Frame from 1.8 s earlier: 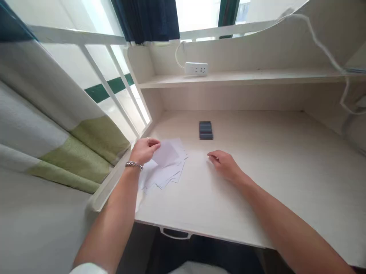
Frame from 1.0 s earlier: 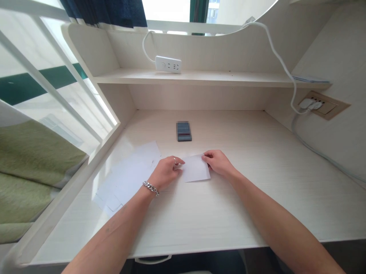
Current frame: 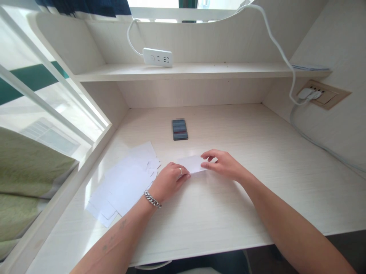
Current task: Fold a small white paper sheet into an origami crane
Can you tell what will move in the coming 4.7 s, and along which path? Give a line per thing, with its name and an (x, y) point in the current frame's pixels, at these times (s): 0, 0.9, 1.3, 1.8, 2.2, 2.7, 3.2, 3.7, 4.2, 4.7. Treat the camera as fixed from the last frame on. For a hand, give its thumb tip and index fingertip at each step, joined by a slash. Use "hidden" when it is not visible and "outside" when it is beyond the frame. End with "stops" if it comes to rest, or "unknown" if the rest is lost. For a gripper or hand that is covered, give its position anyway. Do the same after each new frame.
left hand: (189, 176)/(191, 178) (184, 165)/(180, 160) (184, 164)/(179, 160) (184, 164)/(179, 160) (184, 164)/(179, 160) (184, 164)/(178, 160) (184, 164)/(178, 160) (183, 164)/(187, 165) (189, 167)/(187, 165) (189, 169)/(188, 164)
right hand: (203, 165)/(202, 160) (201, 164)/(203, 159) (202, 163)/(204, 162) (202, 163)/(204, 164) (203, 163)/(204, 164) (203, 163)/(204, 164) (203, 164)/(203, 164) (202, 162)/(196, 163) (206, 167)/(197, 165) (191, 185)/(190, 172)

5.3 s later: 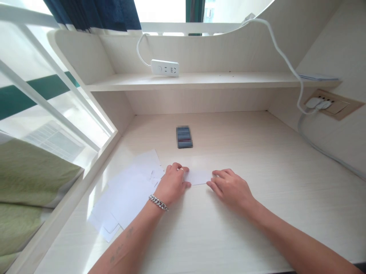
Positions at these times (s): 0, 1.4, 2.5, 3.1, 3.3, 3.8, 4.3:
small white square paper sheet: (198, 176) (197, 180) (198, 185) (193, 185) (188, 177) (192, 181) (194, 181)
left hand: (188, 183)/(189, 172) (197, 174)/(197, 175) (195, 171)/(193, 175) (193, 170)/(190, 172) (186, 165)/(183, 168) (189, 169)/(187, 171) (191, 167)/(188, 170)
right hand: (212, 181)/(212, 185) (200, 165)/(198, 164) (199, 166)/(202, 172) (195, 174)/(196, 179) (194, 175)/(195, 180) (200, 176)/(199, 181) (202, 176)/(201, 181)

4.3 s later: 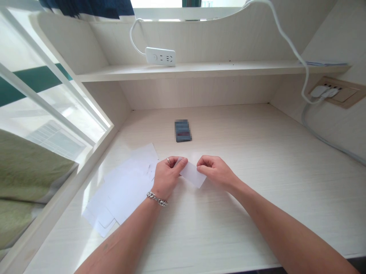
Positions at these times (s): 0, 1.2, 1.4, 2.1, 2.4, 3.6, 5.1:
small white square paper sheet: (192, 174) (202, 171) (203, 170) (190, 174) (189, 176) (189, 177) (190, 184)
left hand: (188, 159)/(186, 163) (185, 172)/(187, 177) (185, 166)/(188, 168) (192, 168)/(191, 167) (192, 168)/(191, 166) (193, 165)/(191, 167) (192, 161)/(190, 170)
right hand: (200, 168)/(199, 173) (207, 156)/(208, 161) (206, 157)/(207, 161) (198, 168)/(197, 168) (198, 165)/(195, 168) (195, 164)/(194, 164) (194, 170)/(197, 171)

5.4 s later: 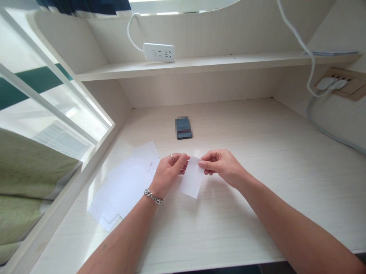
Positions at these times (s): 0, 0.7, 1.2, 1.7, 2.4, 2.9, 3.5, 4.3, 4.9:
small white square paper sheet: (192, 177) (187, 176) (185, 176) (187, 180) (187, 182) (184, 183) (188, 181) (190, 183) (188, 180)
left hand: (188, 157)/(189, 161) (192, 167)/(192, 165) (188, 165)/(190, 166) (193, 170)/(195, 169) (192, 174)/(194, 171) (189, 176)/(192, 164) (196, 178)/(194, 170) (198, 180)/(195, 165) (195, 174)/(192, 163)
right hand: (198, 163)/(200, 165) (198, 166)/(196, 165) (201, 165)/(196, 162) (195, 169)/(193, 169) (194, 178)/(194, 172) (195, 184)/(195, 173) (196, 178)/(196, 174) (198, 182)/(199, 175) (198, 182)/(198, 174)

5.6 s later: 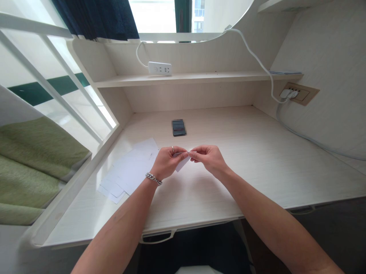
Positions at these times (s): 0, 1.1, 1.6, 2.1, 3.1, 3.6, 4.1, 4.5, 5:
small white square paper sheet: (183, 161) (184, 161) (183, 162) (183, 164) (188, 164) (189, 166) (186, 162) (173, 155) (182, 161)
left hand: (189, 154)/(188, 155) (188, 155)/(187, 156) (188, 155)/(187, 157) (188, 155)/(187, 157) (189, 157)/(188, 161) (190, 159)/(189, 163) (187, 156)/(185, 159) (176, 148)/(173, 151) (185, 153)/(183, 157)
right hand: (188, 154)/(189, 154) (193, 148)/(190, 153) (190, 152)/(191, 157) (189, 155)/(190, 158) (190, 156)/(190, 158) (192, 160)/(193, 164) (194, 160)/(194, 163) (199, 157)/(199, 159) (193, 151)/(193, 155)

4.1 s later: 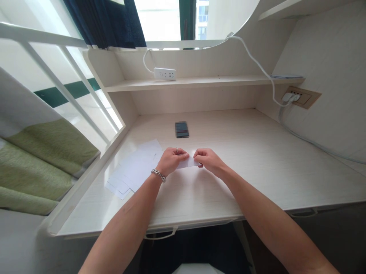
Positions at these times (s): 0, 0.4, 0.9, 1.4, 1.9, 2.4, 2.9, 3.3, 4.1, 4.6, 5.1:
small white square paper sheet: (188, 162) (175, 155) (184, 161) (191, 162) (187, 162) (187, 163) (186, 164) (187, 163) (185, 169) (187, 163) (180, 158)
left hand: (189, 156)/(188, 159) (178, 148)/(176, 151) (187, 154)/(185, 157) (185, 156)/(185, 160) (193, 155)/(193, 159) (195, 156)/(193, 159) (193, 157)/(192, 161) (193, 157)/(192, 160) (192, 162)/(189, 166) (189, 156)/(189, 160) (180, 151)/(180, 155)
right hand: (195, 160)/(195, 163) (200, 157)/(201, 159) (195, 151)/(195, 156) (199, 150)/(199, 155) (192, 152)/(194, 157) (191, 154)/(193, 156) (193, 153)/(194, 155) (194, 150)/(195, 155) (193, 158)/(193, 163) (194, 157)/(194, 161) (201, 157)/(201, 160)

